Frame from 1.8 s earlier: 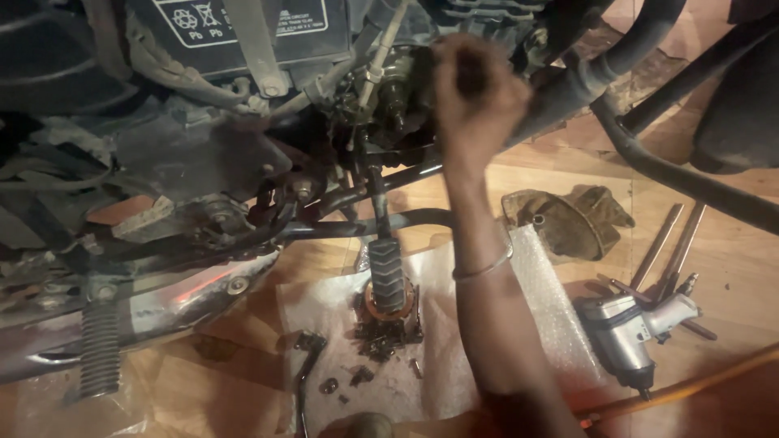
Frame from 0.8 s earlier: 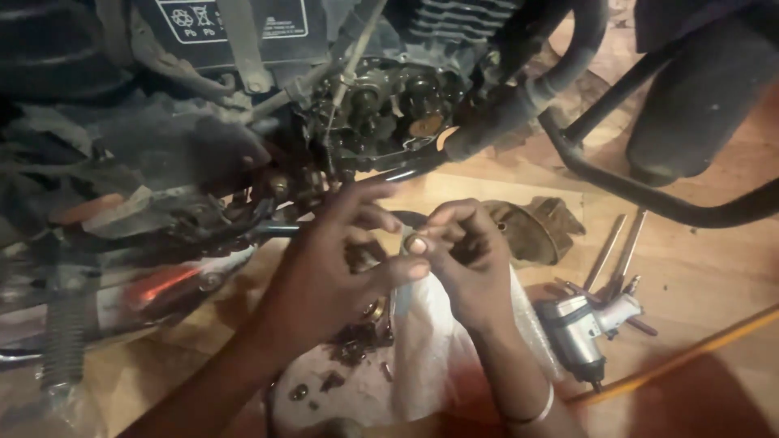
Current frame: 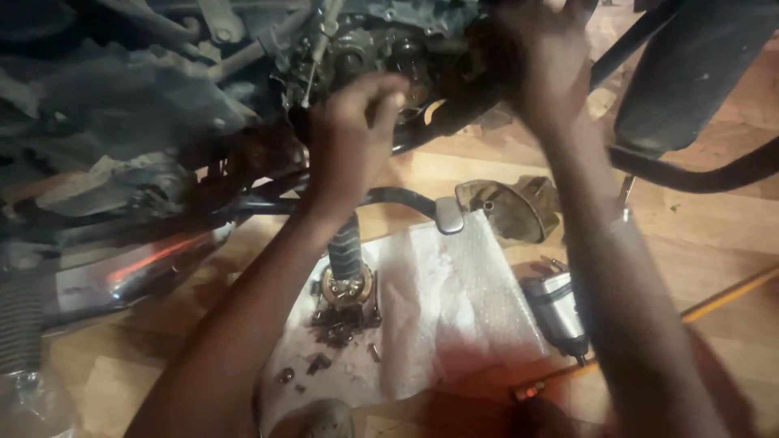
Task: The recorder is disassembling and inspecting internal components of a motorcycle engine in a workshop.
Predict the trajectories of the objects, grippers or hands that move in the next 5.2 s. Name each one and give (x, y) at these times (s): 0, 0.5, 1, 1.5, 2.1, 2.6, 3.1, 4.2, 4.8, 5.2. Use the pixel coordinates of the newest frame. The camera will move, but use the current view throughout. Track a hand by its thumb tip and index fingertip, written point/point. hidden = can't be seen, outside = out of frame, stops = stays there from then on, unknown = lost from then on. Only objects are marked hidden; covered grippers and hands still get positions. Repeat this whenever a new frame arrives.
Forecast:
left hand: (400, 100)/(402, 90) (430, 88)/(423, 16) (430, 67)/(429, 29) (430, 44)/(436, 18) (429, 43)/(434, 31) (432, 43)/(435, 34) (428, 43)/(432, 36) (429, 40)/(434, 31) (429, 36)/(432, 26) (427, 37)/(421, 36)
right hand: (483, 55)/(494, 47) (494, 31)/(487, 14) (478, 37)/(485, 16) (465, 44)/(475, 25) (476, 45)/(472, 29) (473, 44)/(474, 25) (463, 46)/(473, 24) (456, 55)/(477, 31) (462, 59)/(474, 23) (465, 52)/(476, 33)

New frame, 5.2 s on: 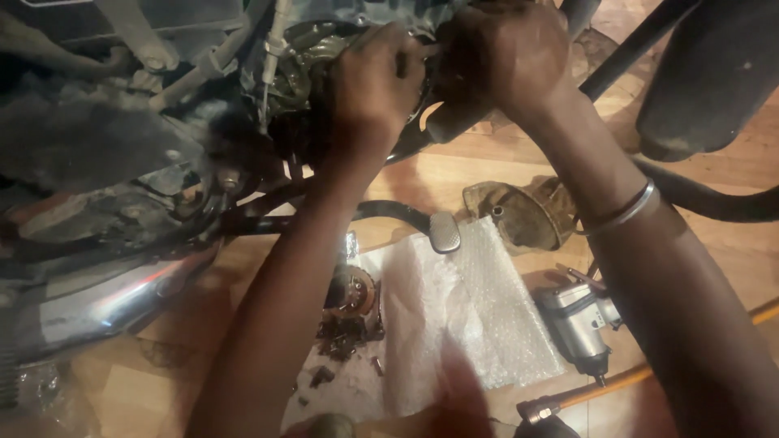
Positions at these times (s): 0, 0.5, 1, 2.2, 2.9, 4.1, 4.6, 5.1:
left hand: (410, 46)/(402, 45) (414, 48)/(404, 47) (410, 43)/(398, 44) (412, 44)/(401, 43) (415, 51)/(400, 50) (410, 71)/(415, 39) (414, 75)/(417, 58) (417, 75)/(420, 55)

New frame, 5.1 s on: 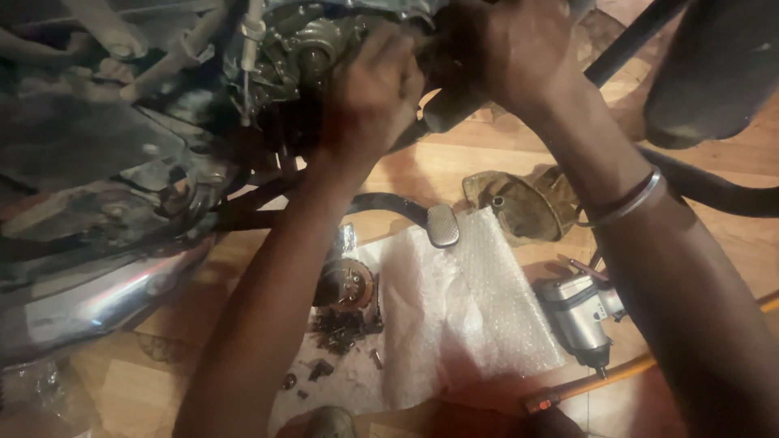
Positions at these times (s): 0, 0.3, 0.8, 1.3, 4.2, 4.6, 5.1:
left hand: (413, 62)/(415, 42) (416, 74)/(417, 50) (419, 76)/(414, 65) (429, 57)/(422, 30) (424, 34)/(412, 24) (424, 29)/(411, 29) (429, 39)/(416, 32)
right hand: (446, 55)/(455, 31) (442, 65)/(459, 39) (458, 65)/(458, 41) outside (466, 51)/(477, 22) (451, 37)/(468, 16) (461, 48)/(473, 17)

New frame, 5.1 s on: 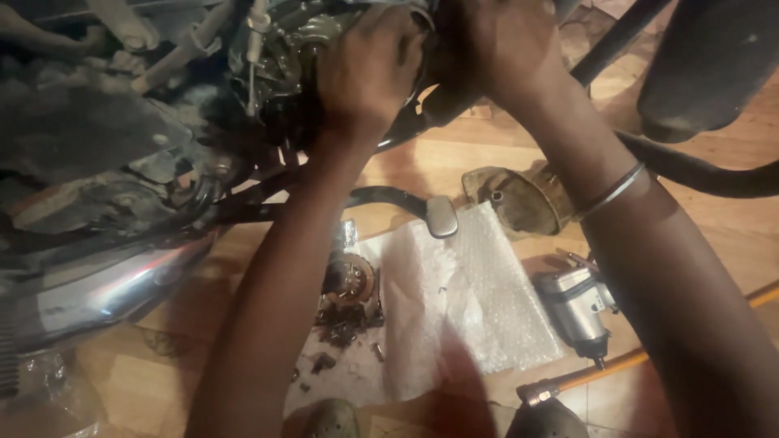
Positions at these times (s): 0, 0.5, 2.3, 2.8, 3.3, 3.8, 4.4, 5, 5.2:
left hand: (418, 39)/(406, 33) (424, 52)/(408, 36) (405, 27)/(395, 11) (400, 8)/outside (395, 5)/outside (397, 8)/(395, 1) (404, 13)/(397, 14) (403, 45)/(411, 28) (400, 36)/(410, 17)
right hand: (450, 48)/(460, 18) (444, 63)/(458, 23) (457, 48)/(469, 18) (447, 48)/(455, 24) (445, 51)/(457, 30) (444, 57)/(458, 34) (449, 59)/(466, 25) (459, 47)/(461, 18) (457, 48)/(460, 27)

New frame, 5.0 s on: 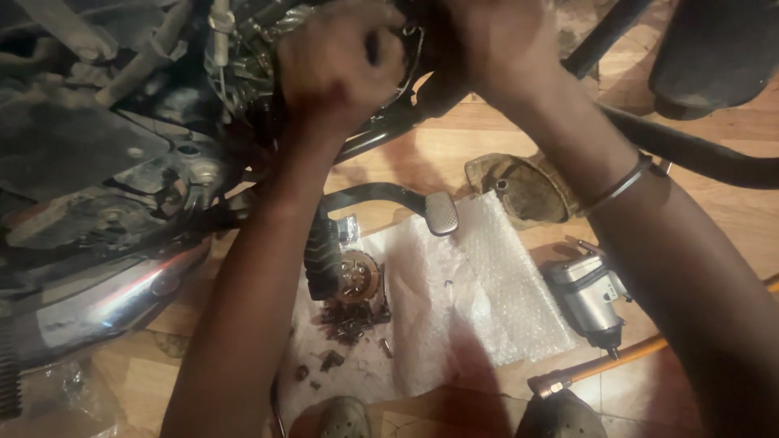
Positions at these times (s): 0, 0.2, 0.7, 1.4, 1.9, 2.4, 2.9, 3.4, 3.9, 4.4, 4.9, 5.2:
left hand: (386, 36)/(393, 16) (381, 26)/(391, 5) (381, 26)/(388, 5) (378, 26)/(387, 4) (375, 24)/(384, 5) (373, 26)/(383, 5) (380, 25)/(387, 3) stops
right hand: (450, 33)/(450, 1) (448, 34)/(448, 11) (446, 53)/(440, 6) (442, 49)/(445, 12) (444, 48)/(439, 7) (446, 51)/(439, 8) (443, 52)/outside (447, 45)/(440, 1) (444, 56)/(442, 3) (439, 50)/(437, 3) (439, 57)/(440, 3) (450, 40)/(444, 3)

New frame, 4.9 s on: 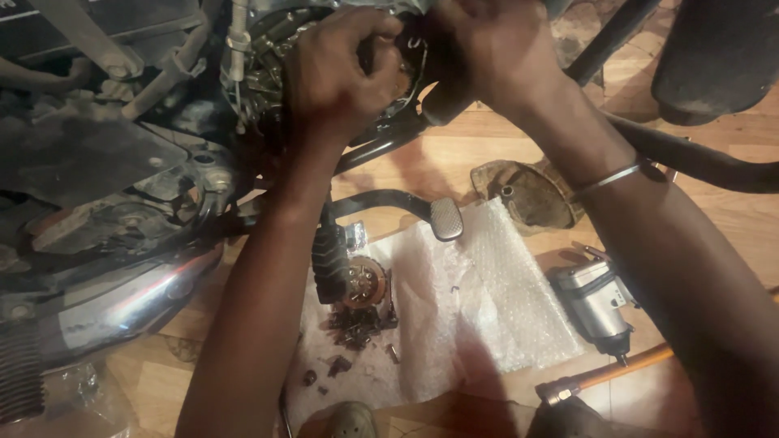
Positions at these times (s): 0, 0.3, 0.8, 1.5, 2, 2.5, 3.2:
right hand: (441, 68)/(441, 18) (451, 52)/(445, 17) (452, 52)/(439, 2) (468, 33)/(465, 9) unknown

